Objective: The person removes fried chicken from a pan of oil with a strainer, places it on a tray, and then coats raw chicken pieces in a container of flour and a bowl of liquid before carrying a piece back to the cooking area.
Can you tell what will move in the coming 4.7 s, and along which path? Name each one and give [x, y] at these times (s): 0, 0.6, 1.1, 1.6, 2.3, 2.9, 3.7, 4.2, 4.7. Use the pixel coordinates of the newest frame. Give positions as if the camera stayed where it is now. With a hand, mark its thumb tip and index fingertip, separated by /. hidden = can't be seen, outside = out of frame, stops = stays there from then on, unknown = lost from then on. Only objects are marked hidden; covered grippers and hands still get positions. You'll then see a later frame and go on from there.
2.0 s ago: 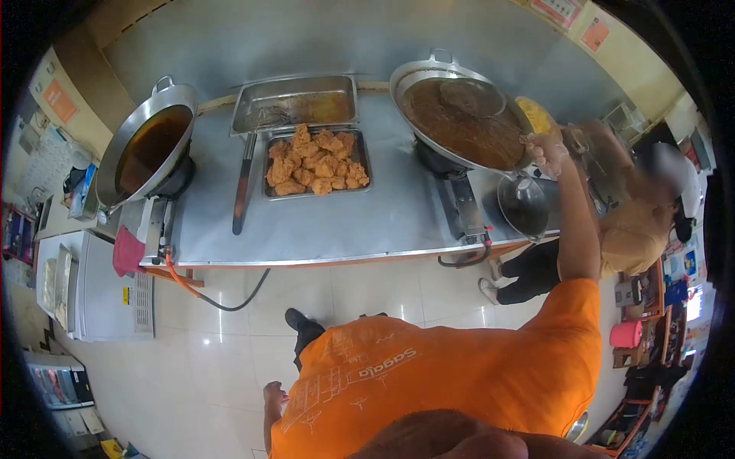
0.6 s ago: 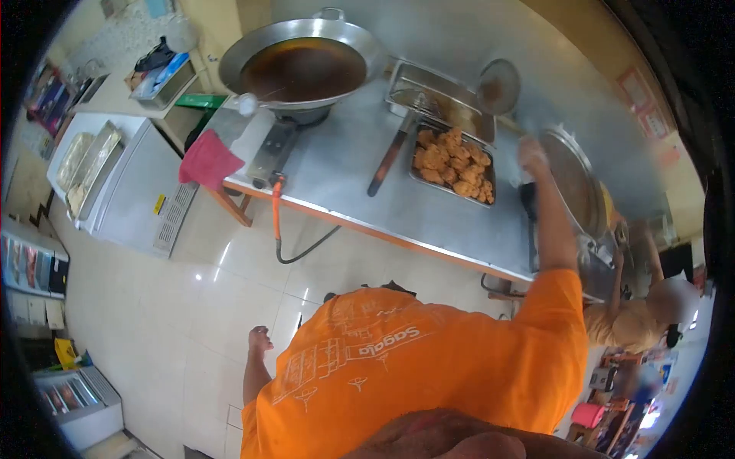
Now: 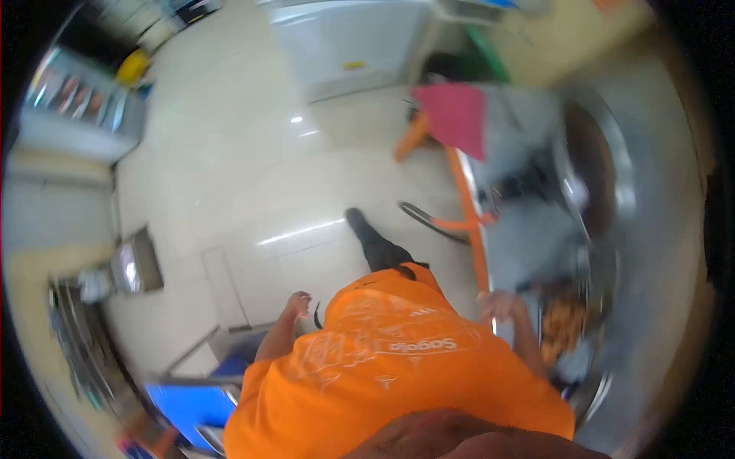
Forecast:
raw chicken wing piece: hidden hidden hidden hidden hidden [200, 455] [204, 437] [217, 450] [224, 444]
left hand: [308, 298]/[312, 296] [228, 230]/[228, 229] [118, 253]/[120, 252] [84, 301]/[88, 304] [113, 388]/[114, 389] [177, 437]/[181, 437] [194, 445]/[198, 442] [191, 443]/[195, 438] [173, 422]/[175, 418]
right hand: [491, 302]/[491, 308] [255, 115]/[259, 110] [110, 234]/[115, 232] [86, 314]/[88, 312] [120, 407]/[127, 406] outside [197, 439]/[205, 436] [216, 454]/[220, 452] [222, 447]/[227, 447]

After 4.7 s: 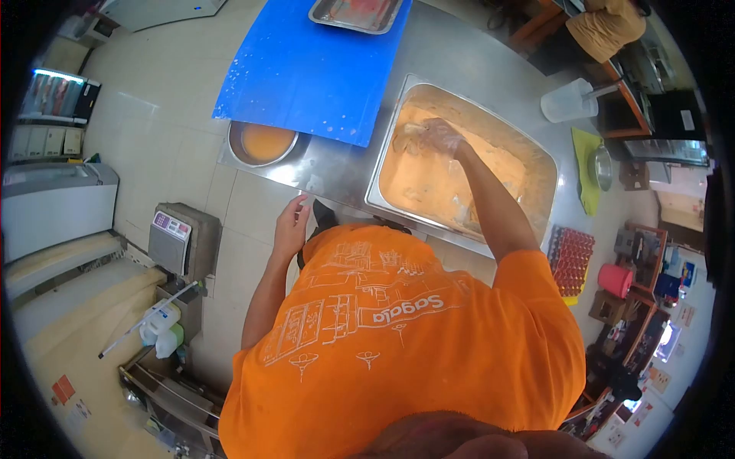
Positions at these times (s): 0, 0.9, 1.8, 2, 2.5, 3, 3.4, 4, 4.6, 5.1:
raw chicken wing piece: [412, 132] [412, 141] [539, 187] [529, 177] [503, 139] [261, 133] [274, 146] [259, 140] [256, 139] [262, 144]
blue cutting mat: [316, 62] [316, 62] [315, 46] [309, 53] stops
left hand: [307, 208]/[305, 198] [293, 182]/[290, 173] [321, 126]/[321, 130] [318, 154]/[318, 156] [261, 240]/[258, 242] [205, 242]/[205, 242] [213, 247]/[215, 248] [206, 236]/[206, 236] [214, 248]/[216, 248] [214, 247]/[216, 247]
right hand: [417, 138]/[421, 132] [419, 138]/[421, 138] [543, 181]/[544, 181] [541, 178]/[541, 181] [503, 125]/[507, 128] [272, 125]/[274, 127] [287, 134]/[289, 135] [265, 147]/[268, 145] [259, 141]/[261, 139] [260, 131]/[264, 126]

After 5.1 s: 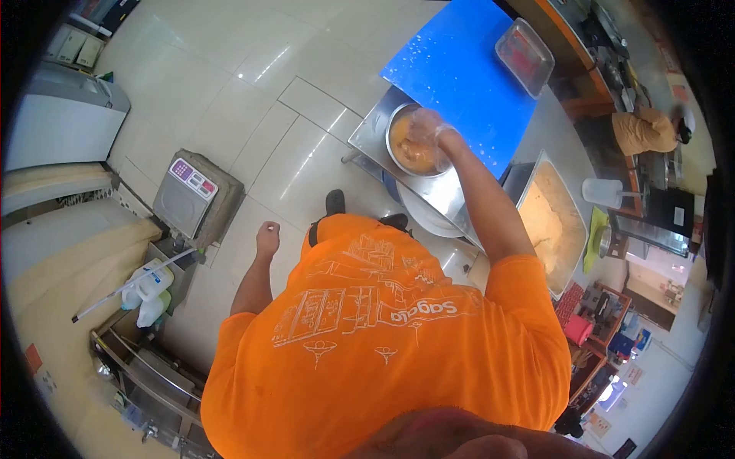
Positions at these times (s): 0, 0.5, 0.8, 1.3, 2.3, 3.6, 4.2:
raw chicken wing piece: [411, 147] [411, 148] [422, 145] [434, 143] [540, 223] [504, 212] hidden
left hand: [277, 225]/[275, 225] [276, 232]/[276, 233] [277, 221]/[276, 221] [283, 205]/[281, 206] [327, 194]/[324, 195] [350, 244]/[345, 241] [338, 253]/[334, 249]
right hand: [414, 134]/[416, 130] [416, 140]/[417, 136] [441, 138]/[437, 134] [455, 137]/[450, 134] [552, 217]/[551, 219] [501, 233]/[498, 230] [514, 208]/[511, 205]

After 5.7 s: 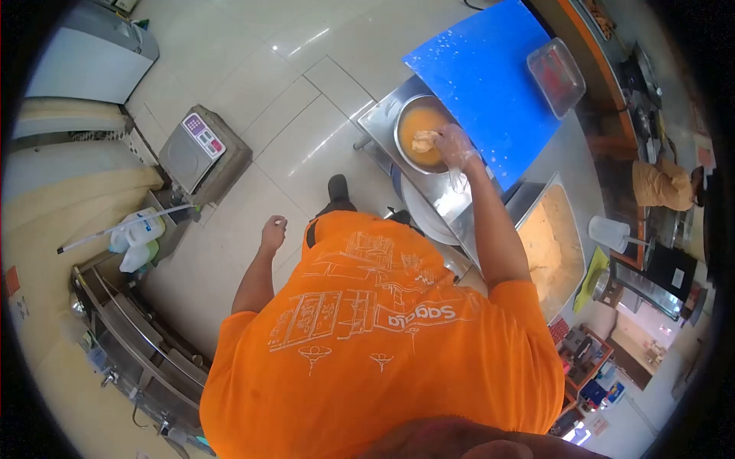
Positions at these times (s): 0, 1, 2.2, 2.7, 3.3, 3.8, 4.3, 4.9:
raw chicken wing piece: [537, 242] [537, 242] [537, 242] [537, 242] [537, 242] [537, 242] [544, 224] hidden
raw chicken piece: [424, 141] [419, 142] [437, 136] [441, 143] [546, 234] [515, 235] [518, 226] hidden
left hand: [286, 221]/[285, 220] [273, 203]/[273, 203] [276, 199]/[276, 199] [279, 199]/[280, 199] [382, 148]/[385, 142] [515, 220]/[513, 208] [520, 233]/[520, 214] [517, 232]/[522, 214]
right hand: [436, 137]/[435, 135] [419, 150]/[417, 146] [435, 132]/[441, 132] [445, 143]/[448, 138] [542, 234]/[547, 231] [506, 253]/[505, 249] [518, 234]/[514, 220] [503, 240]/[505, 227]

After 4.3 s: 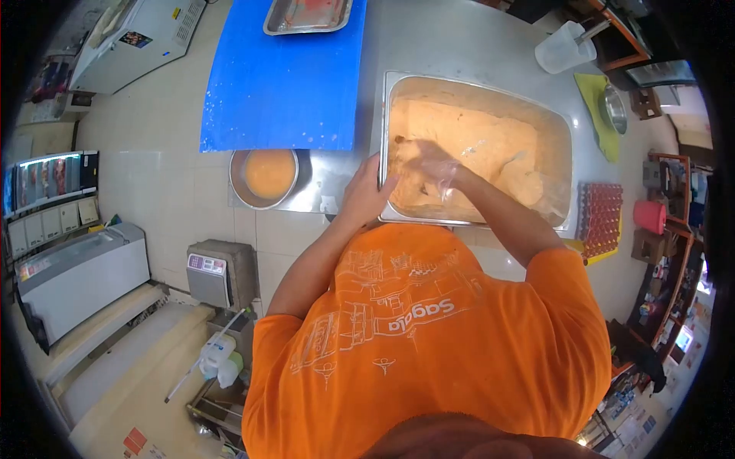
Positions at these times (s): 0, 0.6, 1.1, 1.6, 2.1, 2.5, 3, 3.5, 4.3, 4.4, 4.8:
left hand: [393, 175]/[382, 155] [392, 176]/[384, 153] [392, 177]/[383, 158] [393, 176]/[384, 157] [422, 154]/[416, 131] [414, 172]/[410, 150] [389, 194]/[380, 168] [381, 180]/[371, 158] [374, 182]/[367, 164] stops
right hand: [407, 171]/[405, 155] [407, 187]/[410, 167] [402, 183]/[394, 163] [404, 172]/[405, 166] [429, 149]/[431, 141] [417, 169]/[418, 158] [413, 163]/[410, 148] [391, 195]/[387, 178] [401, 191]/[397, 179] [399, 177]/[398, 164] [391, 200]/[391, 196]

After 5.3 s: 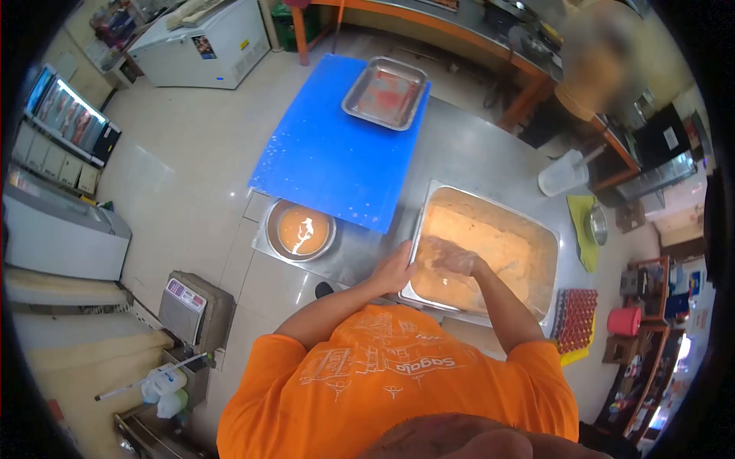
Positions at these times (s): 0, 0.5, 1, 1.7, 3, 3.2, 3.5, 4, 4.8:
right hand: [429, 263]/[430, 240] [413, 287]/[411, 277] [417, 281]/[414, 273] [421, 276]/[413, 261] [441, 273]/[438, 263] [424, 263]/[424, 253] [422, 279]/[419, 268] [435, 253]/[433, 238] [417, 278]/[415, 268]

